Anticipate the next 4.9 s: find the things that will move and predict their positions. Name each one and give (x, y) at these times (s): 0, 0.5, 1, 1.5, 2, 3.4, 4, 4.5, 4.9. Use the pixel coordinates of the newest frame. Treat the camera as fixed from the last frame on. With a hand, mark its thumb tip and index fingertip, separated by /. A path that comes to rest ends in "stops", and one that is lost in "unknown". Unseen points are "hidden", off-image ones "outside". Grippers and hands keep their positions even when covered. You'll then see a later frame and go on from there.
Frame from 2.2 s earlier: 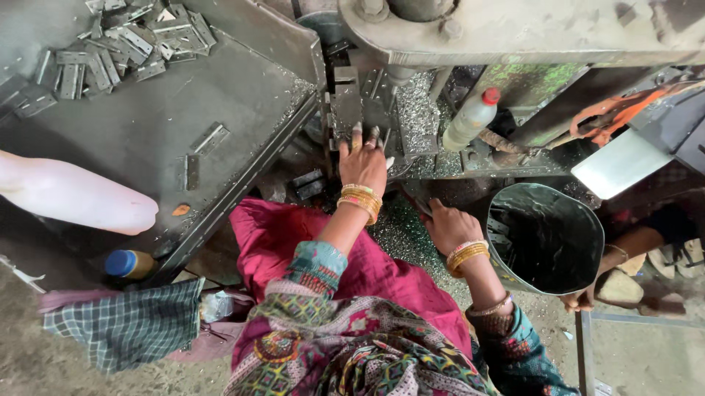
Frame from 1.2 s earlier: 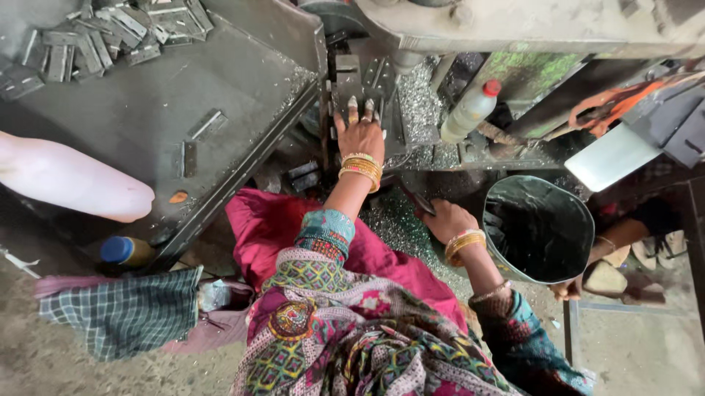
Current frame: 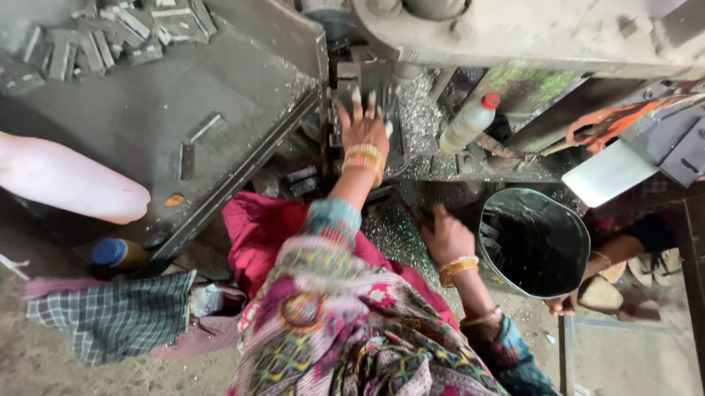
bent metal lever handle: (412, 211) (412, 196) (408, 187) (409, 188) (415, 217) (412, 210) stops
steel hinge: hidden hidden (403, 156) (381, 136) (382, 114) (377, 107) (374, 117) (375, 102) (378, 96)
left hand: (386, 127)/(379, 113) (404, 157)/(402, 140) (387, 160)/(388, 144) (397, 161)/(392, 145) (391, 133)/(379, 112) (388, 137)/(378, 122) (383, 134)/(376, 124) (377, 123)/(375, 109) (379, 118)/(378, 103)
right hand: (423, 229)/(437, 214) (419, 193)/(436, 185) (421, 186)/(438, 181) (422, 194)/(435, 183) (416, 231)/(428, 228) (415, 231)/(425, 228) (417, 224)/(429, 222) (417, 231)/(428, 231) (420, 234)/(432, 233)

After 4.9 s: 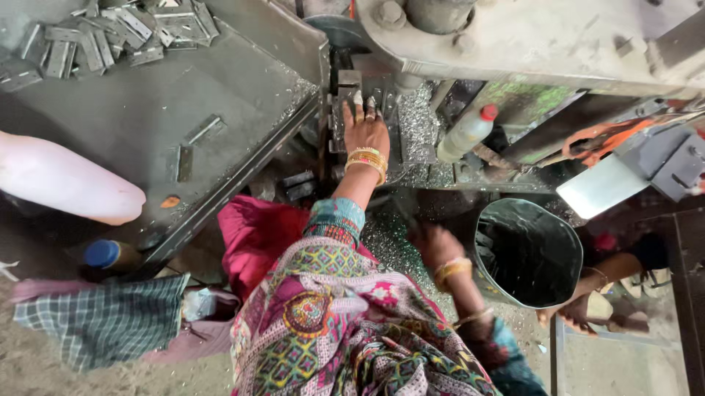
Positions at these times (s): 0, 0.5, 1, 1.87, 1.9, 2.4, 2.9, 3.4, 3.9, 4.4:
bent metal lever handle: (405, 215) (409, 207) (426, 211) (425, 207) (425, 208) (418, 205) (411, 226) (414, 225) (409, 218) (410, 209)
steel hinge: (184, 164) (184, 164) (184, 165) (211, 145) (215, 141) (371, 143) (377, 122) (379, 126) (376, 115) (375, 98)
left hand: (376, 127)/(374, 112) (377, 127)/(369, 104) (211, 150)/(190, 142) (243, 148)/(238, 139) (247, 145)/(243, 138) (391, 161)/(376, 137) (391, 142)/(380, 121) (380, 144)/(374, 134) (375, 132)/(373, 117) (377, 122)/(378, 110)
right hand: (413, 243)/(425, 242) (429, 223)/(442, 207) (448, 205)/(455, 209) (450, 208)/(458, 219) (452, 208)/(459, 220) (427, 217)/(440, 208) (413, 243)/(425, 238) (417, 239)/(425, 229) (414, 239)/(421, 238) (417, 233)/(428, 235)

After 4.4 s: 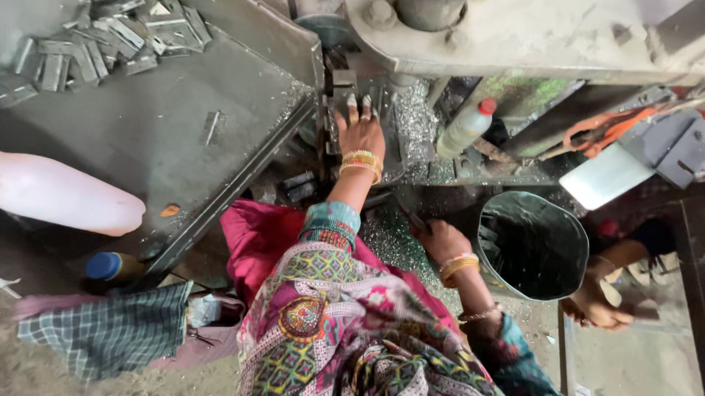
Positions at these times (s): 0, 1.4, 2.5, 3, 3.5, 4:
steel hinge: (213, 128) (213, 128) (213, 128) (227, 134) (229, 141) (225, 152)
left hand: (372, 131)/(373, 118) (372, 148)/(365, 139) (377, 143)/(375, 129) (267, 146)/(265, 150) (246, 151)/(224, 139) (237, 164)/(213, 145)
right hand: (418, 238)/(429, 239) (420, 232)/(431, 220) (403, 244)/(416, 245) (427, 211)/(443, 209) (430, 209)/(440, 205) (421, 216)/(435, 211)

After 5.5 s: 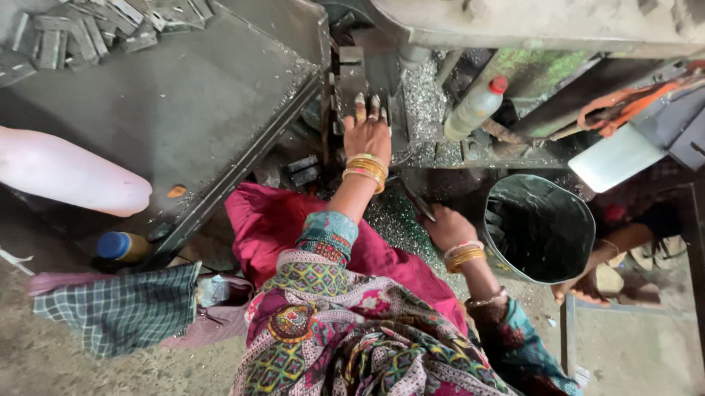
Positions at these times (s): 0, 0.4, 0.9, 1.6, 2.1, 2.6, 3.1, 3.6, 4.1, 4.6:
bent metal lever handle: (416, 200) (421, 208) (417, 199) (420, 200) (416, 185) (414, 178) (411, 178) (413, 203) (410, 201) (417, 203)
steel hinge: (377, 109) (379, 115) (379, 91) (379, 92) hidden hidden hidden hidden hidden hidden
left hand: (381, 124)/(380, 105) (383, 125)/(382, 108) (380, 115)/(379, 107) (381, 111)/(382, 94) (394, 135)/(377, 108) (399, 112)/(398, 105) (390, 129)/(375, 129) (389, 115)/(374, 101) (382, 111)/(379, 93) (383, 102)/(380, 87)
right hand: (418, 214)/(434, 212) (420, 223)/(430, 223) (419, 215)/(426, 217) (424, 222)/(436, 221) (436, 182)/(448, 173) (425, 170)/(444, 167) (423, 192)/(439, 178) (417, 220)/(427, 212) (414, 217)/(424, 212) (416, 224)/(424, 222)

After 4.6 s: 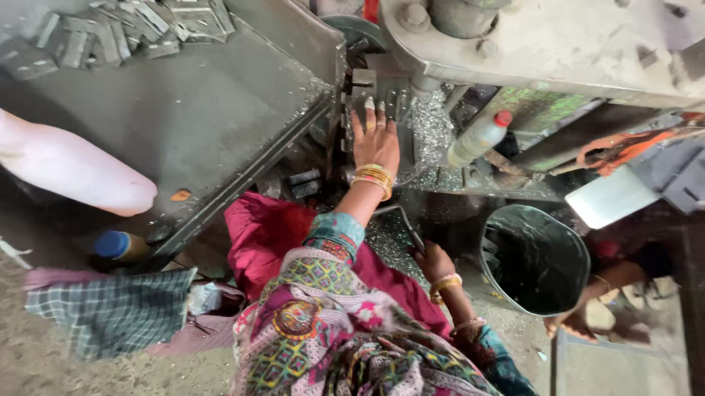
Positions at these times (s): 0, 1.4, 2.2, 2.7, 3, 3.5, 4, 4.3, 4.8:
bent metal lever handle: (412, 232) (461, 231) (429, 207) (432, 215) (420, 211) (414, 230) (409, 228) (406, 238) (403, 234)
bunch of steel hinges: (198, 20) outside (219, 128) (228, 136) stops
steel hinge: hidden hidden hidden (159, 93) (165, 101) (341, 135) (373, 143) (376, 138) (374, 122)
left hand: (387, 134)/(384, 120) (190, 5)/outside (221, 101)/(199, 84) (209, 116)/(181, 104) (197, 119)/(189, 111) (343, 156)/(344, 148) (385, 160)/(373, 143) (379, 151)/(373, 139) (375, 144)/(374, 129)
right hand: (410, 252)/(418, 251) (497, 216)/(502, 219) (455, 210)/(466, 228) (455, 213)/(464, 227) (442, 211)/(453, 225) (423, 246)/(436, 239) (416, 244)/(427, 240) (404, 252)/(416, 255) (404, 253)/(414, 251)

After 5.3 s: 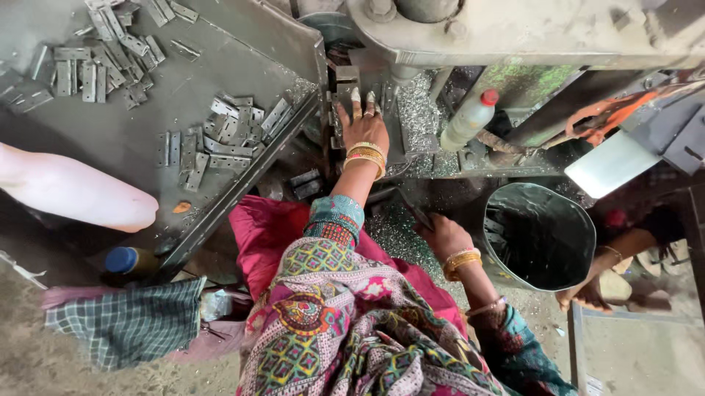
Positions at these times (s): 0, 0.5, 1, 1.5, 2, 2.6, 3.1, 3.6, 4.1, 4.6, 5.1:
bent metal lever handle: (414, 210) (420, 192) (415, 185) (415, 208) (412, 215) (413, 213) (417, 196) (415, 196) (417, 207) (416, 212) (418, 213)
steel hinge: hidden hidden hidden hidden hidden hidden (341, 111) (378, 133) (376, 119) (372, 114) (375, 121)
left hand: (375, 121)/(375, 105) (390, 144)/(377, 124) (391, 133)/(387, 133) (391, 134)/(375, 120) (378, 123)/(373, 107) (358, 114)/(357, 99) (336, 111)/(328, 99) (394, 151)/(379, 149) (388, 132)/(376, 123) (382, 134)/(377, 118) (382, 138)/(377, 127)
right hand: (417, 225)/(427, 221) (430, 190)/(447, 181) (425, 176)/(444, 175) (419, 221)/(430, 213) (416, 231)/(425, 228) (413, 233)/(427, 225) (426, 191)/(443, 186) (425, 196)/(439, 187) (422, 223)/(435, 204) (417, 224)/(428, 220) (416, 230)/(426, 226)

